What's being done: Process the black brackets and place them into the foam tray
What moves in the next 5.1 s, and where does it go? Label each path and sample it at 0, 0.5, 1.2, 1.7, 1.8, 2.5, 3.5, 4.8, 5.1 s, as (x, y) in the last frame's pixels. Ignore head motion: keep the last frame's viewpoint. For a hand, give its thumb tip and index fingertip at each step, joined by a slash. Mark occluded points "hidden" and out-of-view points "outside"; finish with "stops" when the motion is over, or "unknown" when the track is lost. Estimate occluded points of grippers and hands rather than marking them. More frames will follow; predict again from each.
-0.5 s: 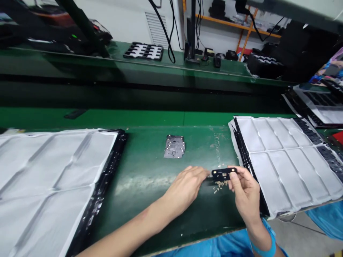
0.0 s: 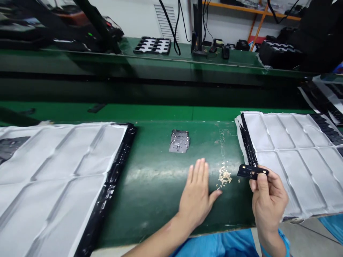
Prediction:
black bracket: (252, 172) (225, 177) (210, 181) (212, 179) (212, 179) (212, 175) (210, 179) (214, 175) (214, 177)
left hand: (220, 189)/(211, 163) (206, 177)/(212, 169) (207, 184)/(206, 199) (208, 182)/(207, 198) (208, 181)/(206, 197) (206, 177)/(205, 191) (203, 172)/(201, 188) (209, 174)/(209, 188) (207, 178)/(203, 194)
right hand: (261, 174)/(258, 171) (234, 176)/(229, 173) (219, 175)/(215, 182) (221, 175)/(215, 181) (220, 176)/(215, 181) (221, 178)/(213, 174) (218, 179)/(214, 190) (224, 173)/(217, 177) (223, 173)/(217, 179)

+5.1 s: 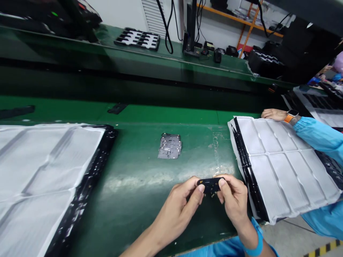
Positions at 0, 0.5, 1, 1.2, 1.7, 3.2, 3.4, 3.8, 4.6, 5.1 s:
black bracket: (211, 185) (207, 189) (205, 189) (204, 190) (204, 193) (167, 156) stops
black bracket: (117, 109) (117, 109) (117, 109) (117, 109) (117, 109) (117, 109) (117, 109) (146, 104) (207, 194) (220, 194)
left hand: (204, 186)/(199, 204) (200, 184)/(195, 202) (197, 185)/(194, 204) (195, 183)/(192, 203) (195, 187)/(194, 209) (159, 152)/(161, 148) (150, 133)/(151, 132) (157, 107)/(151, 104) (204, 187)/(198, 200) (209, 191)/(204, 203)
right hand: (220, 179)/(212, 186) (216, 182)/(213, 194) (213, 184)/(208, 189) (212, 186)/(205, 190) (210, 186)/(203, 188) (198, 187)/(195, 184) (198, 187)/(195, 185) (199, 190)/(195, 189) (212, 181)/(205, 184) (218, 183)/(211, 189)

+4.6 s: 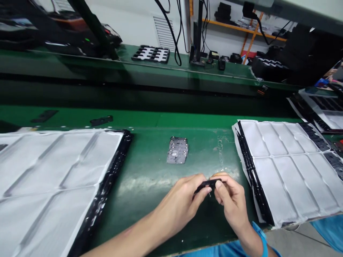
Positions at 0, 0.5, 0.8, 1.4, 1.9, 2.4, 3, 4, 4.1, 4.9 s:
black bracket: (209, 185) (221, 187) (218, 183) (216, 181) (209, 185) (207, 183) (205, 183) (204, 185) (204, 185) (201, 186)
left hand: (208, 186)/(203, 198) (214, 190)/(209, 201) (214, 188)/(208, 198) (210, 181)/(212, 195) (207, 178)/(213, 191) (205, 179)/(212, 191) (205, 176)/(211, 188) (203, 176)/(210, 187) (203, 176)/(211, 186) (202, 182)/(209, 188)
right hand: (217, 181)/(209, 183) (222, 184)/(216, 189) (222, 184)/(214, 186) (224, 182)/(221, 193) (221, 187)/(219, 202) (220, 185)/(217, 200) (219, 189)/(214, 200) (219, 190)/(214, 201) (219, 190)/(214, 201) (218, 187)/(213, 198)

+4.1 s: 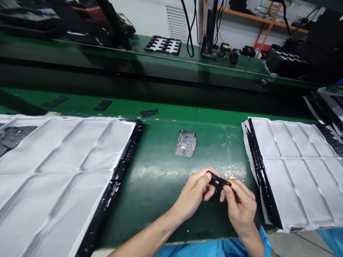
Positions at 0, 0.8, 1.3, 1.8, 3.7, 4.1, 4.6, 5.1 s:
black bracket: (219, 182) (218, 182) (218, 183) (216, 184) (223, 170) (220, 177) (221, 181) (217, 184)
left hand: (211, 171)/(218, 182) (211, 177)/(217, 184) (212, 179)/(217, 185) (210, 173)/(217, 185) (216, 179)/(214, 170) (218, 177)/(219, 175) (220, 181)/(220, 184) (216, 185)/(219, 185)
right hand: (226, 186)/(221, 197) (225, 183)/(220, 194) (226, 183)/(221, 195) (224, 186)/(219, 196) (234, 173)/(230, 165) (230, 177)/(226, 174) (231, 177)/(227, 178) (229, 177)/(228, 183)

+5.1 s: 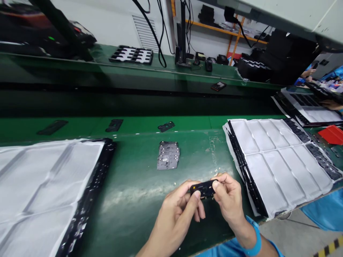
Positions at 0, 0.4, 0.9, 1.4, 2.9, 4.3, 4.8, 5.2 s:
black bracket: (204, 190) (202, 192) (203, 194) (199, 197) (193, 197) (186, 203) (184, 205) (162, 169)
left hand: (202, 191)/(206, 190) (200, 194)/(205, 193) (200, 197)/(205, 199) (195, 190)/(202, 191) (187, 195)/(194, 199) (180, 200)/(188, 208) (178, 197)/(183, 202) (157, 168)/(157, 171)
right hand: (214, 180)/(214, 186) (213, 183)/(211, 190) (212, 183)/(212, 192) (208, 187)/(208, 193) (202, 189)/(199, 192) (191, 190)/(198, 199) (197, 186)/(191, 195) (193, 190)/(191, 188)

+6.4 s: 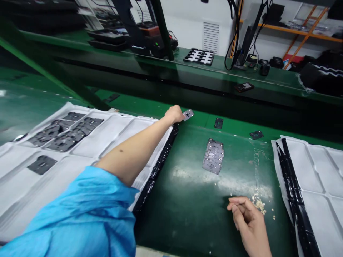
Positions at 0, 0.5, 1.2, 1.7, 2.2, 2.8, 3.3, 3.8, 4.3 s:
black bracket: (186, 115) (197, 147) outside (248, 256) outside outside (241, 221) (250, 207) (275, 206)
left hand: (187, 115)/(184, 112) (193, 140)/(192, 144) (231, 229)/(227, 241) (229, 222)/(227, 238) (234, 227)/(233, 242) (237, 232)/(239, 245) (232, 215)/(234, 227) (236, 198)/(239, 209) (243, 197)/(248, 208)
right hand: (233, 204)/(228, 202) (208, 211)/(203, 190) (245, 220)/(235, 216) (240, 210)/(232, 215) (247, 217)/(238, 218) (249, 220)/(240, 223) (253, 216)/(242, 203) (247, 208)/(239, 209) (257, 209)/(247, 205)

